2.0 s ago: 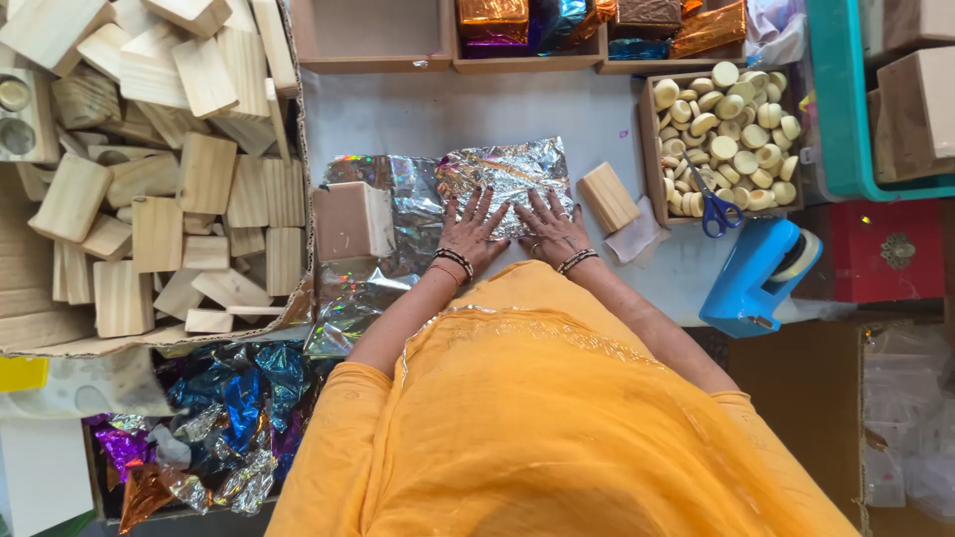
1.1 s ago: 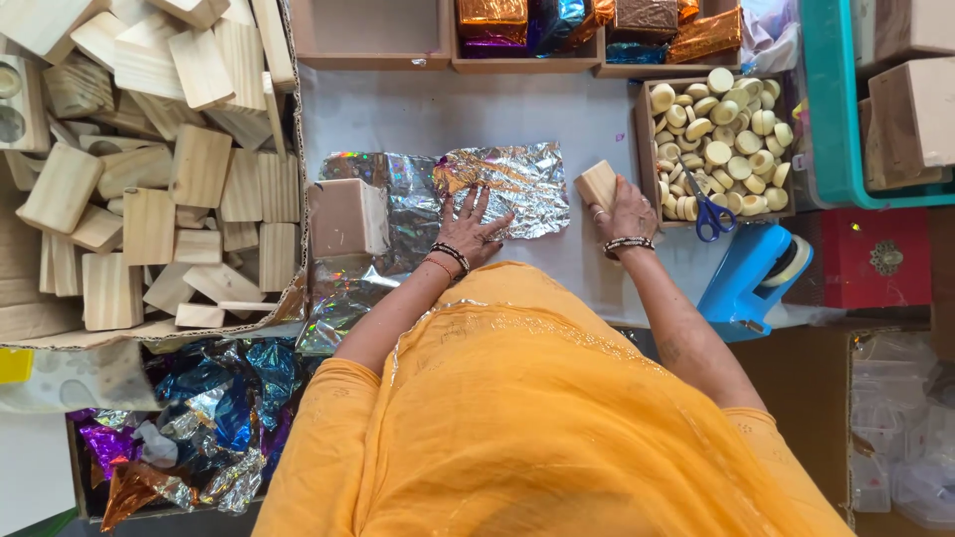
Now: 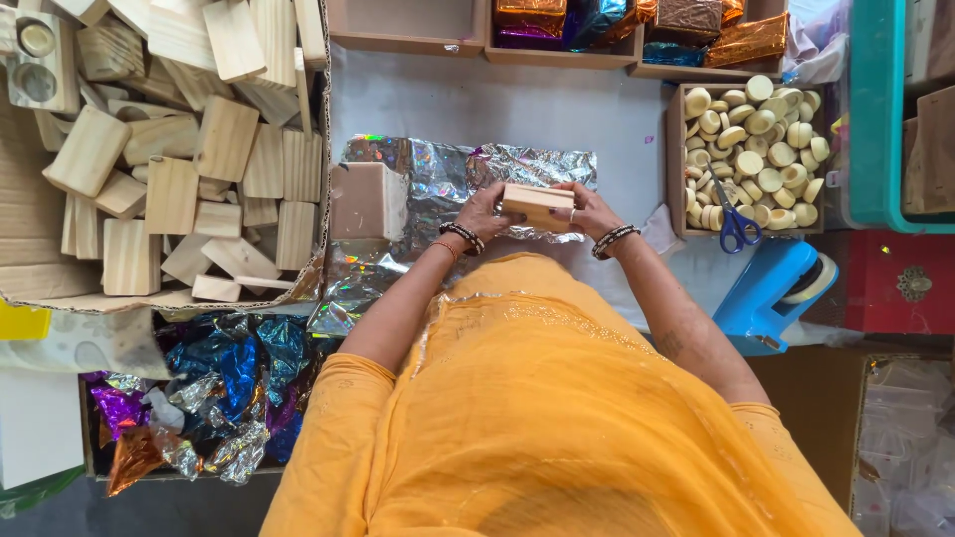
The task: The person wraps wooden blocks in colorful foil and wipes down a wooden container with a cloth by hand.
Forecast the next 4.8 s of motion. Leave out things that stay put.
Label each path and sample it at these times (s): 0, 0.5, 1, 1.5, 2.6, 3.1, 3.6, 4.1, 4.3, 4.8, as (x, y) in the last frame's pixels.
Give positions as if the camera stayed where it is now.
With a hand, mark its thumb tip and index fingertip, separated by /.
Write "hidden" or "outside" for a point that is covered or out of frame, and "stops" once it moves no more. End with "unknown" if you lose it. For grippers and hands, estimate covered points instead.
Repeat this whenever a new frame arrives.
rectangular wooden block: (537, 206) (535, 200) (534, 192) (530, 196) (529, 188) (531, 188) (539, 186) (538, 185) (531, 186) (527, 186)
left hand: (524, 222)/(515, 195) (513, 214)/(505, 162) (500, 223)/(511, 171) (513, 217)/(509, 172) (521, 215)/(521, 207) (522, 214)/(519, 209) (522, 201)/(525, 196) (523, 197)/(525, 197) (523, 197)/(521, 199) (519, 214)/(520, 209)
right hand: (551, 208)/(549, 193) (553, 193)/(552, 184) (549, 186)/(553, 173) (535, 214)/(536, 175) (535, 215)/(534, 173) (536, 214)/(536, 172) (545, 214)/(544, 169) (549, 204)/(551, 177) (547, 186)/(541, 168) (548, 199)/(530, 166)

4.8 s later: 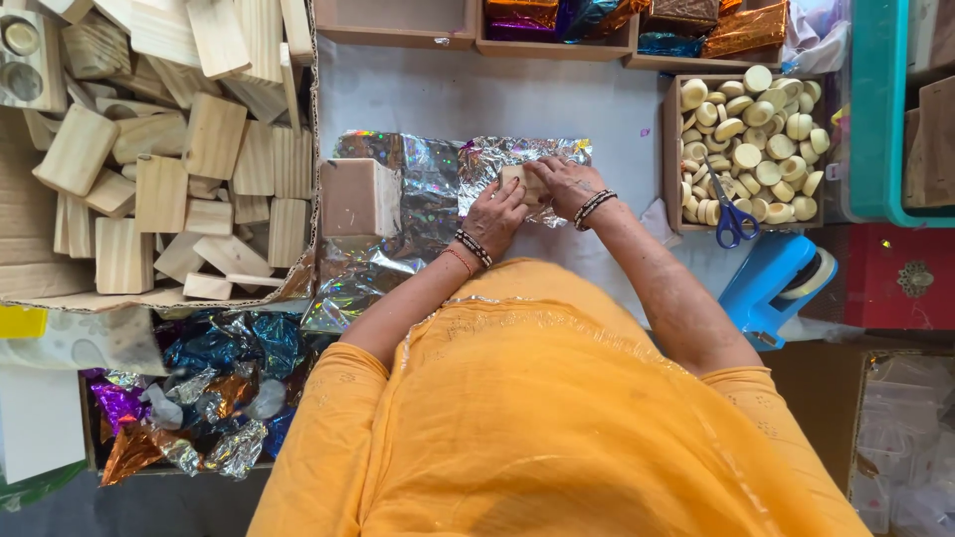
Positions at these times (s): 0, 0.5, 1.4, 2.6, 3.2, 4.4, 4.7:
rectangular wooden block: (525, 183) (528, 178) (535, 175) (543, 174) (537, 178) (525, 181) (526, 179)
left hand: (518, 212)/(519, 207) (518, 194)/(520, 188) (523, 185)/(528, 179) (538, 164)/(533, 163) (529, 185)/(525, 177) (498, 184)/(502, 162) (475, 171)/(478, 158)
right hand: (547, 196)/(528, 163) (540, 200)/(528, 164) (533, 196)/(535, 162) (549, 191)/(548, 152) (552, 182)/(553, 167) stops

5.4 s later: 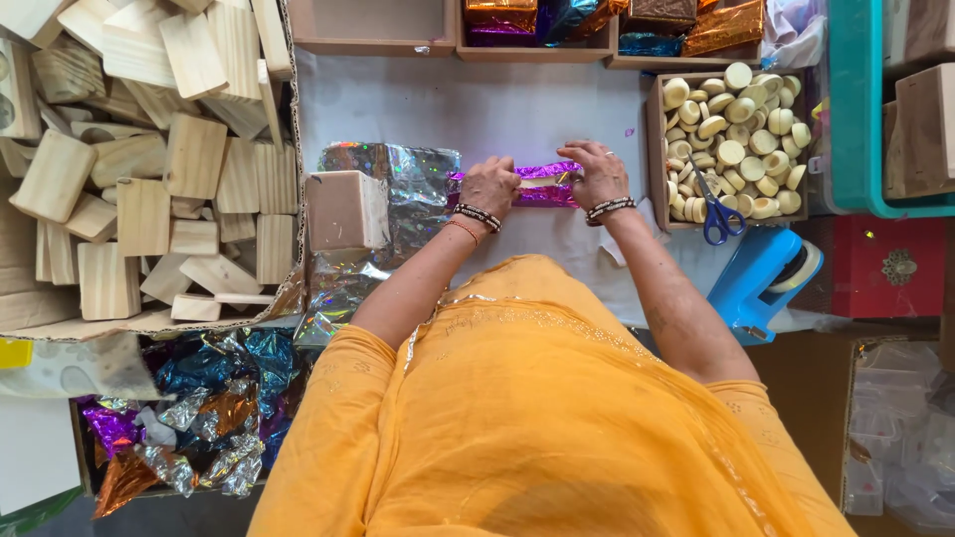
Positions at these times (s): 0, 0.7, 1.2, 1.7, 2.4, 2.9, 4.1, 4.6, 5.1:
left hand: (518, 193)/(516, 190) (515, 189)/(515, 186) (518, 195)/(519, 185) (515, 197)/(522, 170) (521, 199)/(525, 181) (522, 194)/(523, 183) stops
right hand: (578, 173)/(560, 151) (542, 191)/(540, 155) (543, 195)/(538, 171) (546, 196)/(535, 175) (556, 182)/(554, 164) (539, 204)/(534, 170) (736, 288)/(740, 288) (791, 327)/(785, 331) (745, 317)/(793, 328)

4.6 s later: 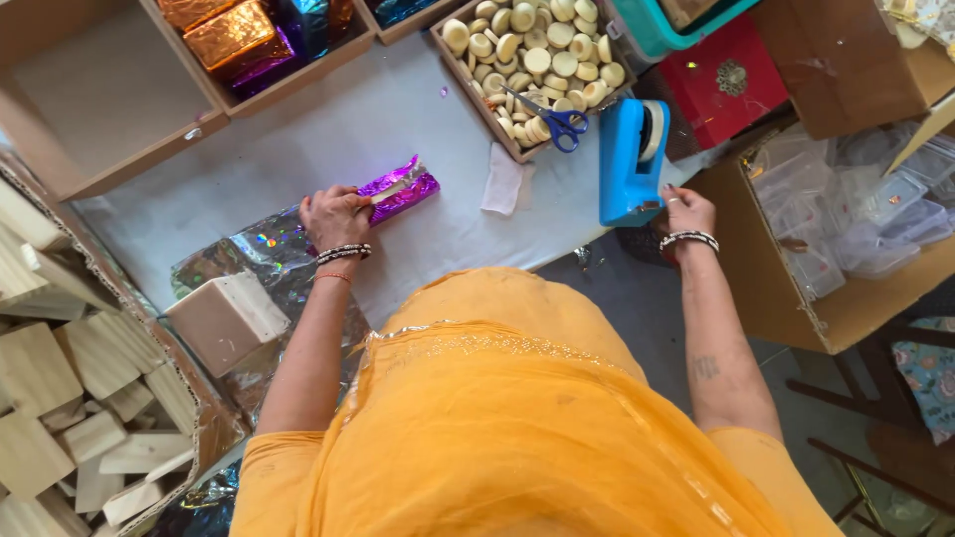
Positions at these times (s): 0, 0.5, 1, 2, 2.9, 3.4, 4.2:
right hand: (670, 186)/(667, 191) (627, 201)/(670, 186) (618, 193)/(657, 188) (655, 179)/(648, 186) (647, 204)/(644, 209) (622, 238)/(624, 238) (381, 187)/(391, 188)

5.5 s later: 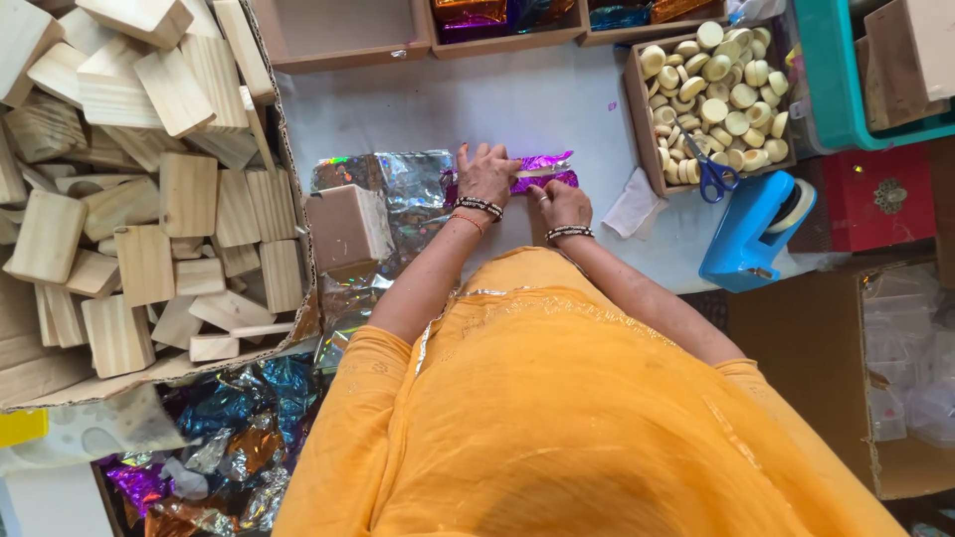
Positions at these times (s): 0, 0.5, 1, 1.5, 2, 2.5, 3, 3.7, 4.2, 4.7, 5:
left hand: (511, 174)/(517, 170) (528, 191)/(519, 163) (502, 193)/(496, 146) (492, 174)/(490, 170) (504, 184)/(504, 168) (504, 190)/(503, 170) (500, 191)/(500, 170) (502, 191)/(497, 177) (509, 189)/(507, 172) (513, 190)/(510, 173) (508, 182)/(515, 165)
right hand: (532, 184)/(548, 196) (569, 201)/(575, 215) (555, 186)/(556, 180) (627, 215)/(630, 211) (838, 263)/(842, 265) (796, 265)/(794, 269) (801, 288)/(796, 293) (710, 300)/(710, 303) (519, 166)/(520, 171) stops

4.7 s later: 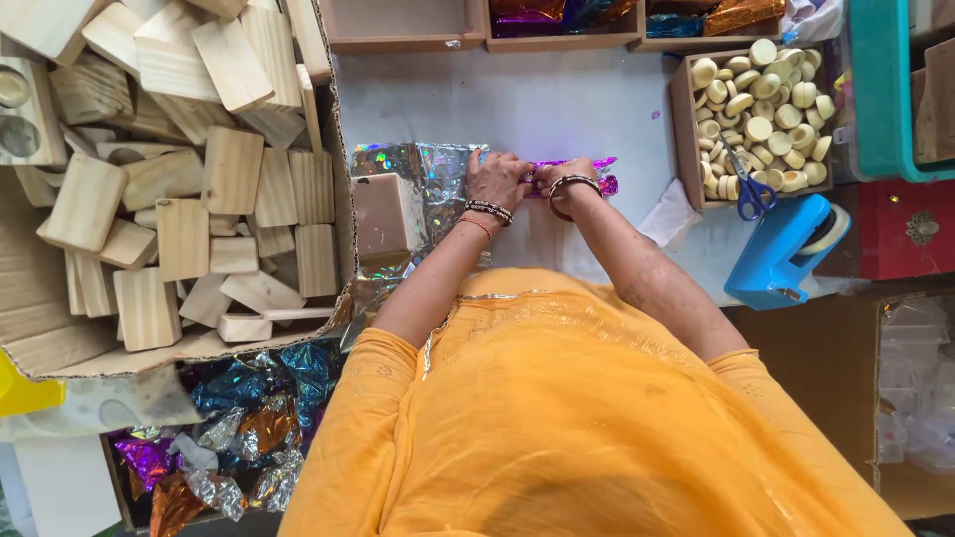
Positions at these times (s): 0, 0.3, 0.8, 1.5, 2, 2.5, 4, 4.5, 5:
rectangular wooden block: hidden hidden hidden (549, 171) (551, 170) (567, 157) (560, 183) (559, 186) (551, 197)
purple and silver foil sheet: (543, 179) (542, 178) (547, 177) (548, 173) (542, 172) (571, 156) (560, 182) (559, 182) (549, 193)
left hand: (531, 188)/(530, 171) (527, 180)/(535, 162) (532, 187)/(534, 169) (526, 182)/(531, 166) (543, 196)/(545, 144) (585, 195)/(547, 158) (556, 134)/(546, 115) (540, 192)/(541, 139) (552, 174)/(534, 148)
right hand: (536, 168)/(540, 172) (537, 166)/(536, 173) (535, 177)/(541, 183) (543, 189)/(556, 202) (578, 225)/(583, 234) (576, 176)/(583, 157) (573, 188)/(570, 155) (572, 187)/(573, 154) (565, 193)/(558, 171)

